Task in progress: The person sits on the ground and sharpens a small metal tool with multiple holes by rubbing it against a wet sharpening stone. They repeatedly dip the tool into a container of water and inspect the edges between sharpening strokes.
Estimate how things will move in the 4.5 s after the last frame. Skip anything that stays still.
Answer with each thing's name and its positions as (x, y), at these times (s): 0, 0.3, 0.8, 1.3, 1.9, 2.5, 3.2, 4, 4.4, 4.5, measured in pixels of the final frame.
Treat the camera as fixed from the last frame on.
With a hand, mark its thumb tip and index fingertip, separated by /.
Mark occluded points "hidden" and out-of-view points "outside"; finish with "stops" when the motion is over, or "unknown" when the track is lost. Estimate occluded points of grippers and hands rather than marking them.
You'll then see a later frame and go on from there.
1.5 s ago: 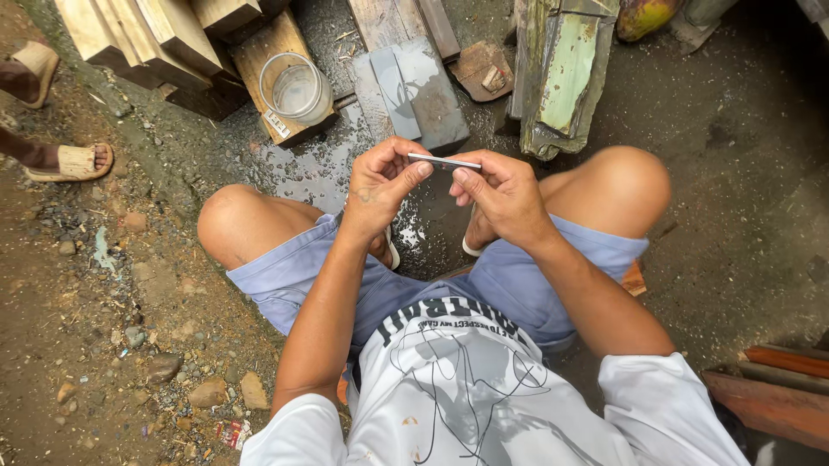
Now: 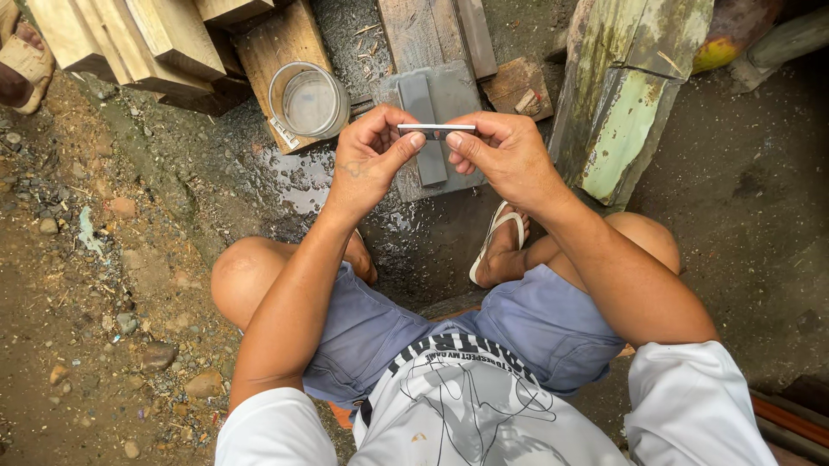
small slotted metal planer blade: (437, 128) (437, 128) (435, 131) (443, 135) (442, 135) (442, 137) (443, 138) (446, 142) (449, 147) (452, 148)
left hand: (422, 137)/(417, 134) (424, 137)/(418, 133) (427, 139)/(420, 136) (432, 142)/(426, 137) (452, 128)/(439, 112) (450, 127)/(438, 112) (430, 118)/(439, 132) (431, 122)/(443, 135) (415, 120)/(443, 137) (417, 121)/(447, 134)
right hand: (453, 138)/(443, 133) (453, 139)/(442, 132) (453, 141)/(442, 137) (457, 149)/(447, 137) (456, 151)/(444, 143) (457, 154)/(444, 144) (456, 153)/(444, 145) (460, 158)/(449, 147) stops

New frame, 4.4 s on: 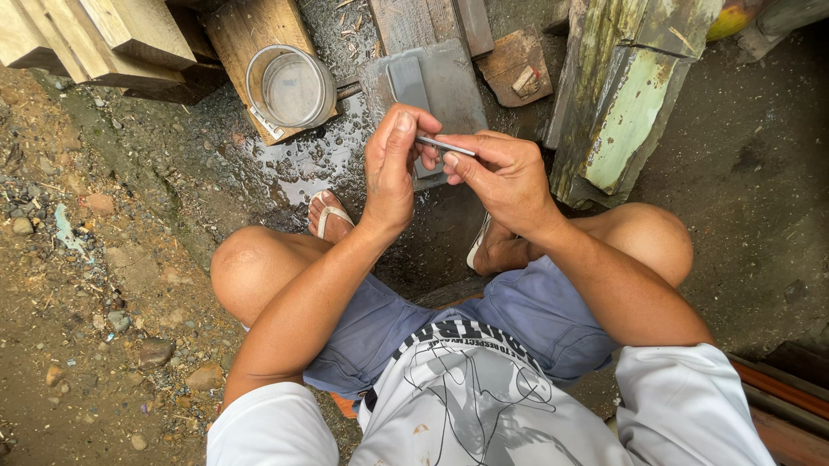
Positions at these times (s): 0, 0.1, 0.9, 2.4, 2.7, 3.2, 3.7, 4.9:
small slotted metal planer blade: (439, 144) (442, 146) (466, 155) (503, 204) (550, 233) (594, 206) (608, 160) (620, 165)
left hand: (401, 116)/(432, 132) (404, 119)/(436, 129) (461, 166)/(465, 149) (435, 195)/(475, 166) (522, 205)/(533, 185) (584, 181)/(588, 174) (595, 152)/(612, 136) (621, 143)/(629, 135)
right hand: (452, 159)/(440, 141) (454, 159)/(443, 138) (481, 164)/(473, 154) (523, 221)/(517, 200) (563, 242)/(561, 223) (600, 218)/(602, 201) (609, 181)/(614, 182) (620, 153)/(631, 136)

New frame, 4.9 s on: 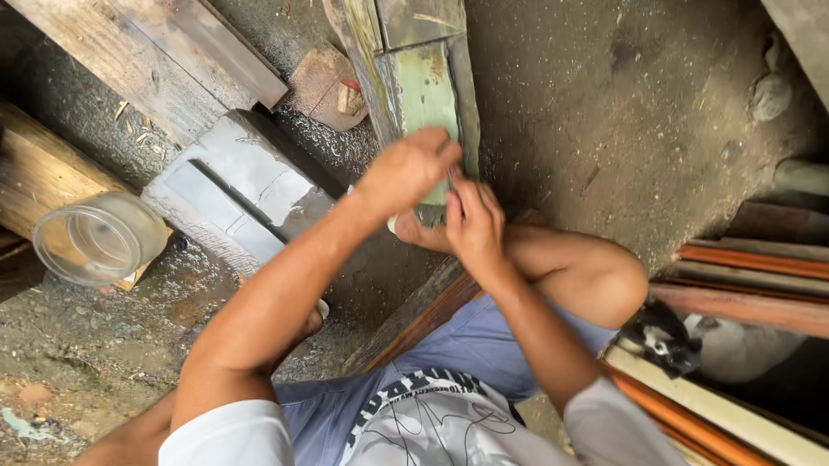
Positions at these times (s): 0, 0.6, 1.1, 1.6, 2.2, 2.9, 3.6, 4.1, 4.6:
small slotted metal planer blade: (455, 173) (430, 121) (446, 162) (451, 194) hidden hidden hidden (464, 147) (457, 194)
left hand: (446, 144)/(450, 133) (401, 94)/(412, 73) (422, 244)/(397, 184) (422, 215)/(408, 167) (428, 206)/(408, 160) (434, 211)/(418, 168) (426, 205)/(413, 158) (433, 202)/(412, 153) (430, 202)/(410, 149)
right hand: (447, 161)/(448, 139) (439, 137)/(438, 112) (453, 195)/(457, 156) (454, 185)/(455, 137) (466, 181)/(468, 142) (463, 155)/(466, 123) (455, 139)/(456, 104) (468, 165)/(480, 125) (461, 190)/(469, 150)

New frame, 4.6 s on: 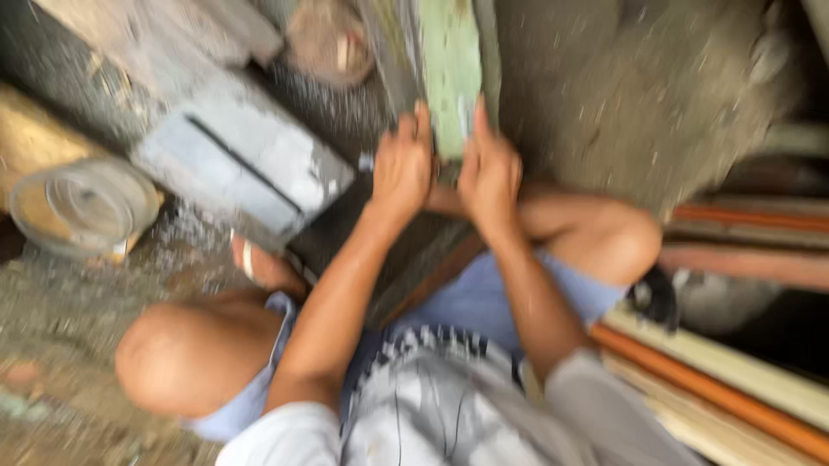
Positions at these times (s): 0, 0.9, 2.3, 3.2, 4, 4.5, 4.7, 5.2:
small slotted metal planer blade: (466, 122) (465, 114) (449, 104) hidden (452, 64) outside (466, 128) (459, 52)
right hand: (470, 118)/(478, 72) (471, 97)/(482, 57) (442, 107)/(446, 80) (430, 73)/(430, 54) (451, 72)/(459, 20) (460, 71)/(470, 23) (468, 118)/(480, 70) (462, 90)/(472, 48)

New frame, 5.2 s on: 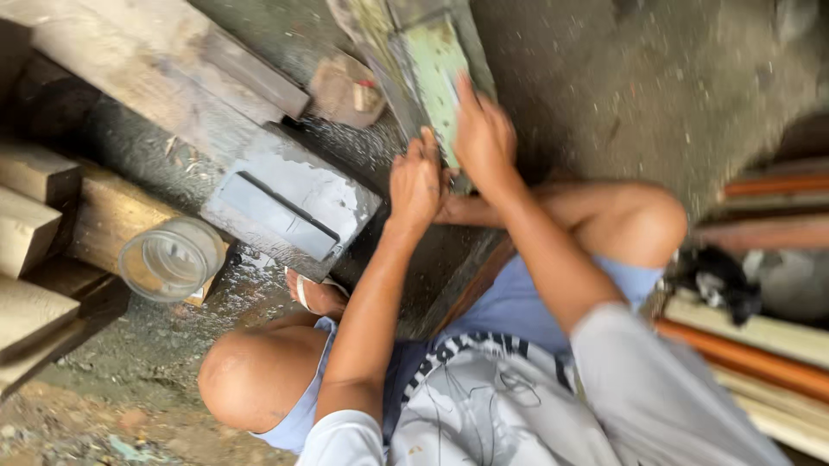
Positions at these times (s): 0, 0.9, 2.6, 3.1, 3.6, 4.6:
small slotted metal planer blade: (455, 91) (446, 62) (465, 152) (450, 126) (387, 230) (359, 252)
left hand: (449, 175)/(422, 133) (447, 172)/(419, 128) (445, 169)/(418, 119) (434, 180)/(404, 125) (294, 262)/(301, 273) (155, 271)/(167, 267)
right hand: (464, 123)/(466, 85) (464, 110)/(467, 70) (471, 149)/(467, 110) (479, 144)/(440, 120) (401, 235)/(356, 227) (360, 248)/(350, 242)

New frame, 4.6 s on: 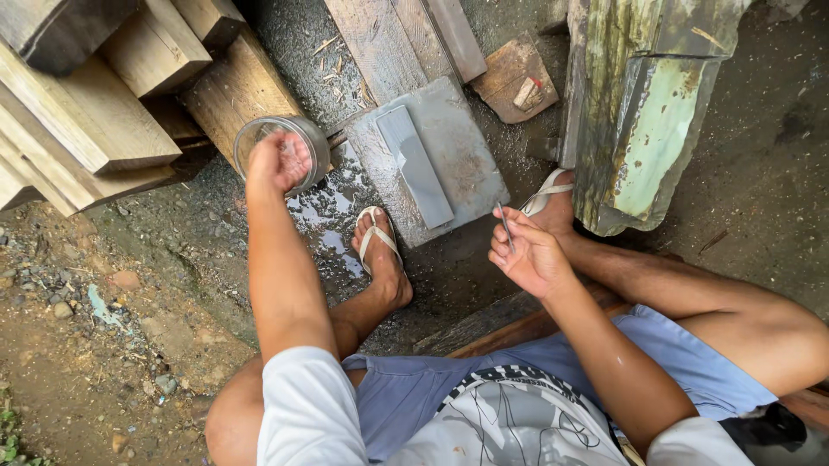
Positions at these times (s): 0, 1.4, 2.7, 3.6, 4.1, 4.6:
small slotted metal planer blade: (505, 227) (453, 248) (504, 259) (509, 264) (506, 277) (508, 281)
left hand: (279, 135)/(291, 138) (435, 248)/(435, 241) (493, 250)/(500, 236) (520, 256)/(506, 253) (517, 267)/(505, 264) (526, 285)/(511, 263)
right hand: (511, 224)/(500, 214) (497, 254)/(453, 234) (511, 284)/(514, 261) (510, 286)/(509, 264) (511, 295)/(511, 273) (509, 294)/(518, 277)

